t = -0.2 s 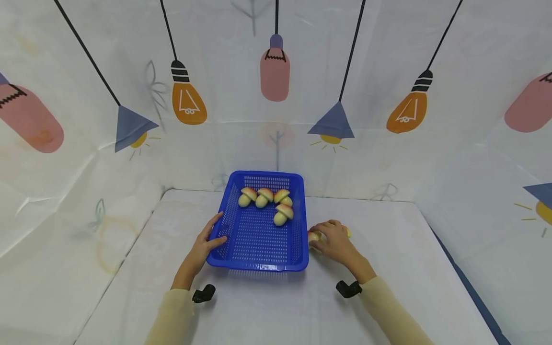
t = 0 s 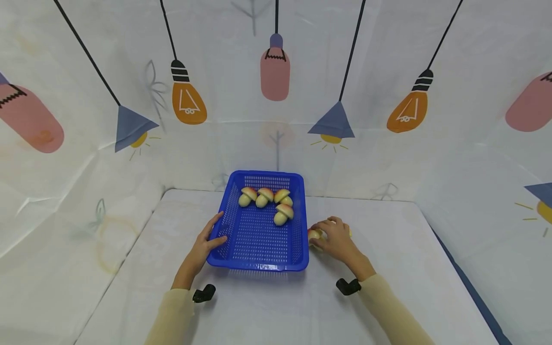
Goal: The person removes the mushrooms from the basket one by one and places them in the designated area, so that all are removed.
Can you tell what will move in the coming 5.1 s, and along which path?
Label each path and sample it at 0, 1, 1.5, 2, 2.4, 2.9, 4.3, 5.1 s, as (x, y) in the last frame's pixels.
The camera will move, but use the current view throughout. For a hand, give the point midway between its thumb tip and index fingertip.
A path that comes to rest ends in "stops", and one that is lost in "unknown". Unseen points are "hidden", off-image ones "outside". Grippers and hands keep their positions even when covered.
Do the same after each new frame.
toy mushroom with red-yellow cap: (283, 215) (283, 215) (283, 215) (283, 215) (283, 215) (283, 215) (263, 213) (260, 218)
right hand: (312, 238) (323, 230) (325, 228) (317, 209) (295, 194) (274, 197) (263, 208) (259, 212)

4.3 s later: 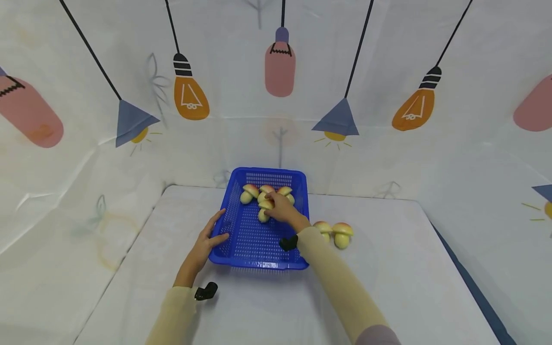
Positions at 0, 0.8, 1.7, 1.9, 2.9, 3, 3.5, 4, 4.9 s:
toy mushroom with red-yellow cap: (266, 211) (262, 215) (267, 208) (269, 205) (312, 201) (316, 202) (341, 214) (363, 224) (366, 240)
right hand: (265, 205) (261, 210) (267, 203) (269, 199) (313, 194) (318, 196) (344, 210) (368, 220) (369, 234)

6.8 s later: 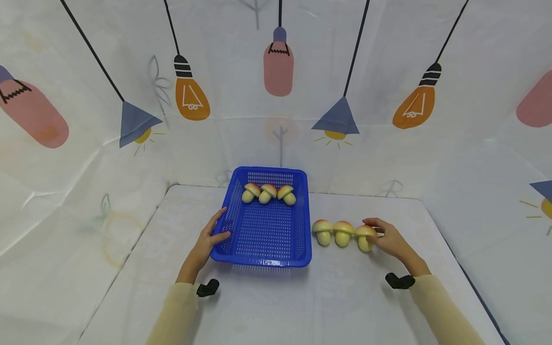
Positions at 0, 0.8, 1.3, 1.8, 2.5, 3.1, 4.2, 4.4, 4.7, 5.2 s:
right hand: (368, 232) (368, 233) (368, 233) (368, 233) (370, 233) (370, 234) (370, 221) (365, 213) (348, 199) (316, 189)

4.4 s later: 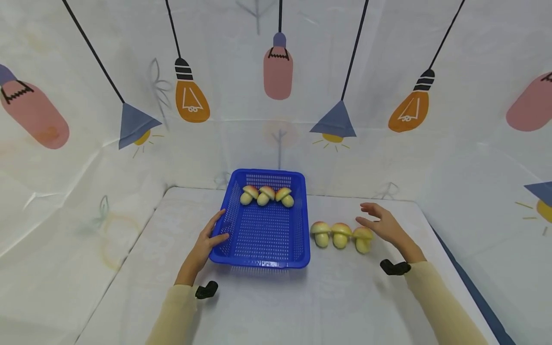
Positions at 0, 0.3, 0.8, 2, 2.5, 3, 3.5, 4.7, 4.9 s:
toy mushroom with red-yellow cap: (285, 196) (285, 196) (285, 196) (283, 197) (281, 204) (273, 209) (269, 211) (267, 207) (272, 203)
right hand: (362, 214) (346, 201) (314, 191) (279, 189) (282, 198) (269, 206) (266, 208) (263, 204) (268, 201)

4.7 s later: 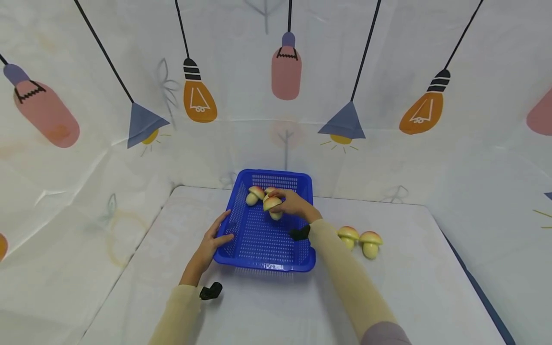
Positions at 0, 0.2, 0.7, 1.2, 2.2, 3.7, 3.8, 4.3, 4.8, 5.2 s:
toy mushroom with red-yellow cap: (273, 208) (278, 205) (298, 200) (327, 207) (372, 229) (399, 245) (399, 246) (396, 247) stops
right hand: (269, 205) (274, 203) (296, 197) (326, 203) (374, 225) (401, 242) stops

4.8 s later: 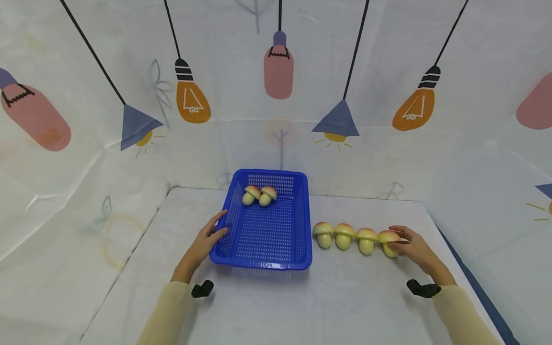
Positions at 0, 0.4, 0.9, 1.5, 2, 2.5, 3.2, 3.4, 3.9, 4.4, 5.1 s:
right hand: (392, 240) (393, 239) (395, 239) (394, 239) (394, 239) (396, 237) (397, 217) (387, 207) (342, 181) (298, 172) (274, 180)

